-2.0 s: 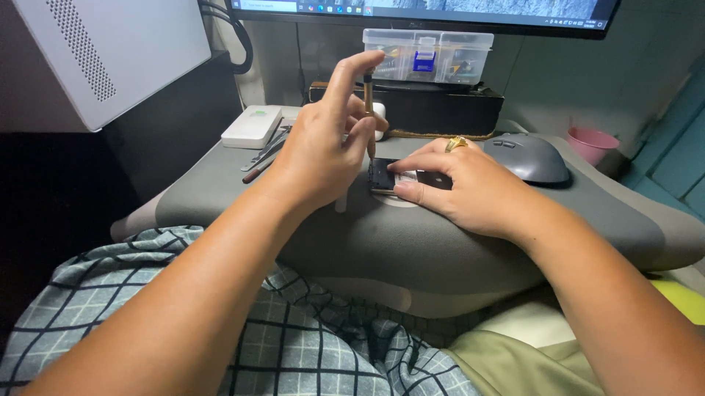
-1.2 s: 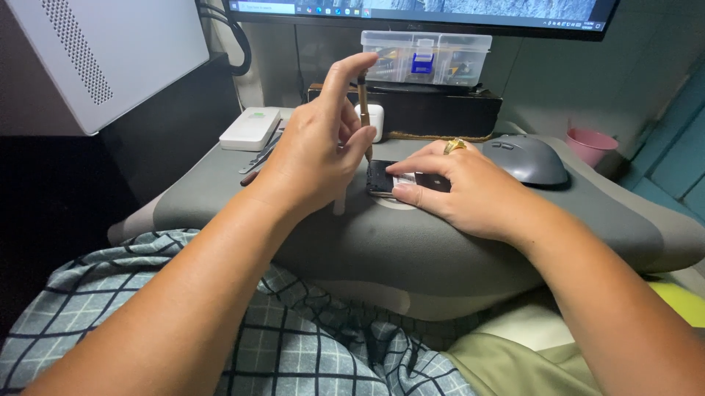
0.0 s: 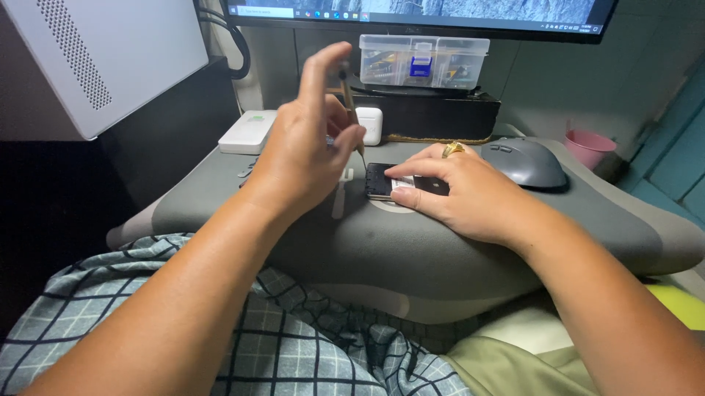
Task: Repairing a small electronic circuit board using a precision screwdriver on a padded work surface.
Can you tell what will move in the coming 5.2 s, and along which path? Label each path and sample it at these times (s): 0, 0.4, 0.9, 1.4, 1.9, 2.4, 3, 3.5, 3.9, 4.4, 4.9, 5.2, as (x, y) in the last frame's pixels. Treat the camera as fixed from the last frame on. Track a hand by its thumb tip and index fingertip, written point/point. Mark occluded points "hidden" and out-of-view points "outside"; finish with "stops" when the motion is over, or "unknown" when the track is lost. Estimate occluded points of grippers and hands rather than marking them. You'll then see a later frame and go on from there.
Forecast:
gold precision screwdriver: (351, 112) (284, 103) (283, 111) (282, 88) (351, 128) (364, 129) (367, 127) (360, 128) (359, 127) (357, 127) (356, 127) (350, 131)
left hand: (357, 132)/(348, 49) (296, 108)/(288, 91) (290, 113)/(281, 105) (295, 96)/(287, 76) (360, 137)/(349, 78) (366, 144)/(372, 80) (374, 147)/(379, 79) (371, 139)/(368, 79) (365, 136)/(367, 79) (367, 136)/(364, 78) (366, 136)/(362, 81) (355, 133)/(347, 84)

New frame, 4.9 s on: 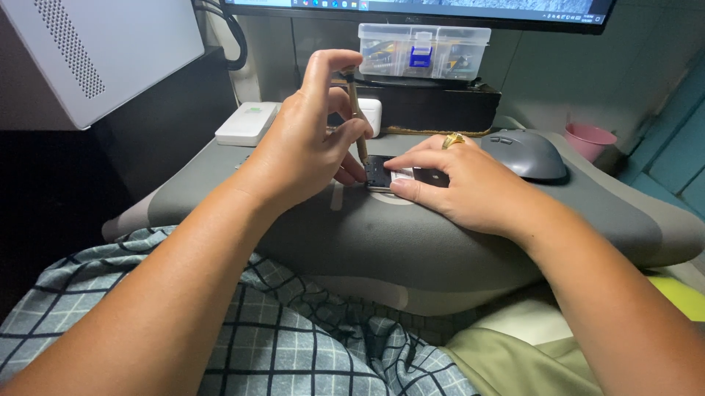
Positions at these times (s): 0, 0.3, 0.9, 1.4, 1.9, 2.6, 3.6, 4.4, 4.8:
gold precision screwdriver: (356, 118) (349, 122) (351, 120) (368, 121) (366, 120) (354, 121) (371, 117) stops
left hand: (365, 126)/(362, 70) (354, 124)/(347, 74) (357, 124)/(351, 72) (369, 127)/(376, 71) (368, 125)/(373, 72) (363, 127)/(356, 72) (372, 123)/(384, 68) (372, 126)/(384, 65) (370, 133)/(380, 61)

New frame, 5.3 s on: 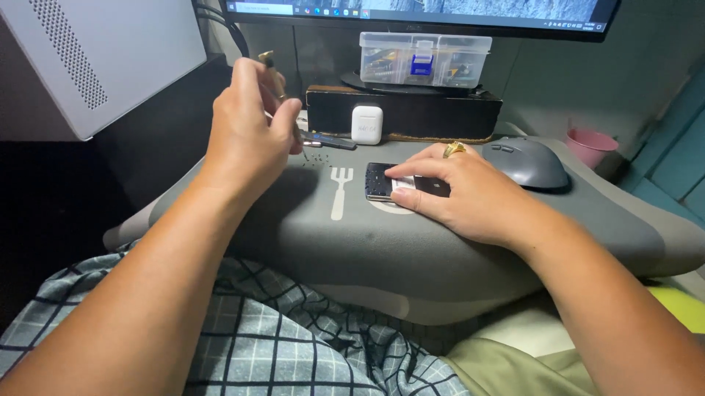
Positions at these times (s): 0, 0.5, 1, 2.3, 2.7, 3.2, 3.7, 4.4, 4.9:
gold precision screwdriver: (284, 107) (277, 103) (268, 82) (265, 88) (274, 110) (273, 112) (350, 114) (362, 122) (363, 121)
black smartphone with back cover off: (421, 184) (420, 184) (438, 195) (412, 200) (409, 194) stops
left hand: (293, 103)/(278, 92) (285, 95)/(267, 94) (276, 80)/(261, 75) (271, 82)/(257, 76) (276, 103)/(271, 98) (273, 106)/(267, 98) (356, 108)/(342, 91) (368, 114)/(358, 101) (369, 115)/(359, 102)
right hand: (397, 193)/(388, 180) (396, 193)/(387, 179) (400, 196)/(420, 172) (428, 183)/(436, 162) (382, 212)/(380, 177) (384, 213)/(385, 177) (392, 180)/(394, 170) (393, 179)/(397, 177) (396, 177)/(403, 180)

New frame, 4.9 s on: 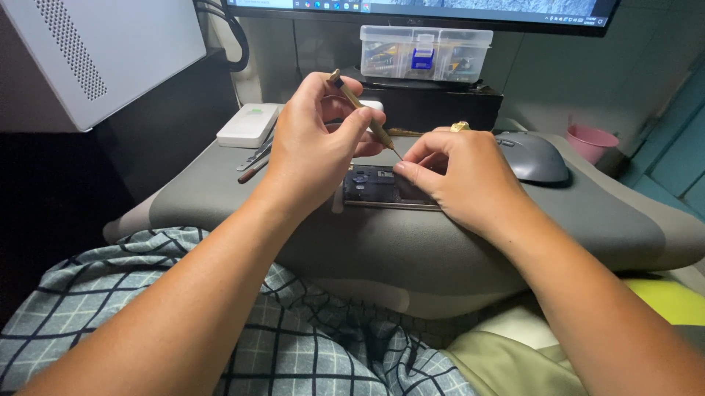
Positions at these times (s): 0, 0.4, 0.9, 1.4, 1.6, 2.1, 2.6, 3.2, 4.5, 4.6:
gold precision screwdriver: (365, 113) (366, 115) (365, 115) (365, 115) (366, 114) (322, 100) (328, 110) (342, 112) stops
left hand: (371, 107)/(361, 95) (372, 109)/(362, 97) (372, 109)/(359, 97) (372, 109)/(358, 98) (371, 109)/(361, 95) (326, 100)/(304, 49) (331, 108)/(315, 64) (347, 117)/(338, 62) (342, 114)/(349, 62) (347, 114)/(348, 62)
right hand: (397, 170)/(405, 174) (400, 171)/(404, 174) (399, 173)/(404, 176) (399, 173)/(405, 175) (399, 173)/(405, 174) (377, 194)/(382, 171) (376, 197)/(379, 175) stops

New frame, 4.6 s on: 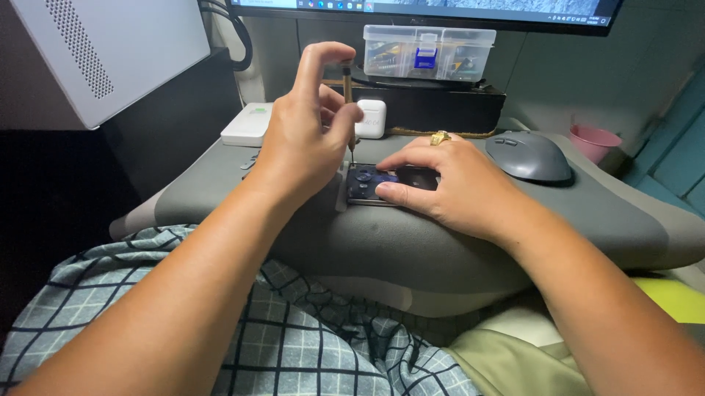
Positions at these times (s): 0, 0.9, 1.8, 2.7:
gold precision screwdriver: (349, 112) (286, 91) (326, 99) (363, 121)
left hand: (351, 112)/(353, 61) (292, 94)/(270, 48) (326, 99)/(310, 67) (358, 118)/(352, 79)
right hand: (378, 191)/(377, 174) (379, 191)/(378, 176) (398, 172)/(395, 163) (405, 168)/(406, 169)

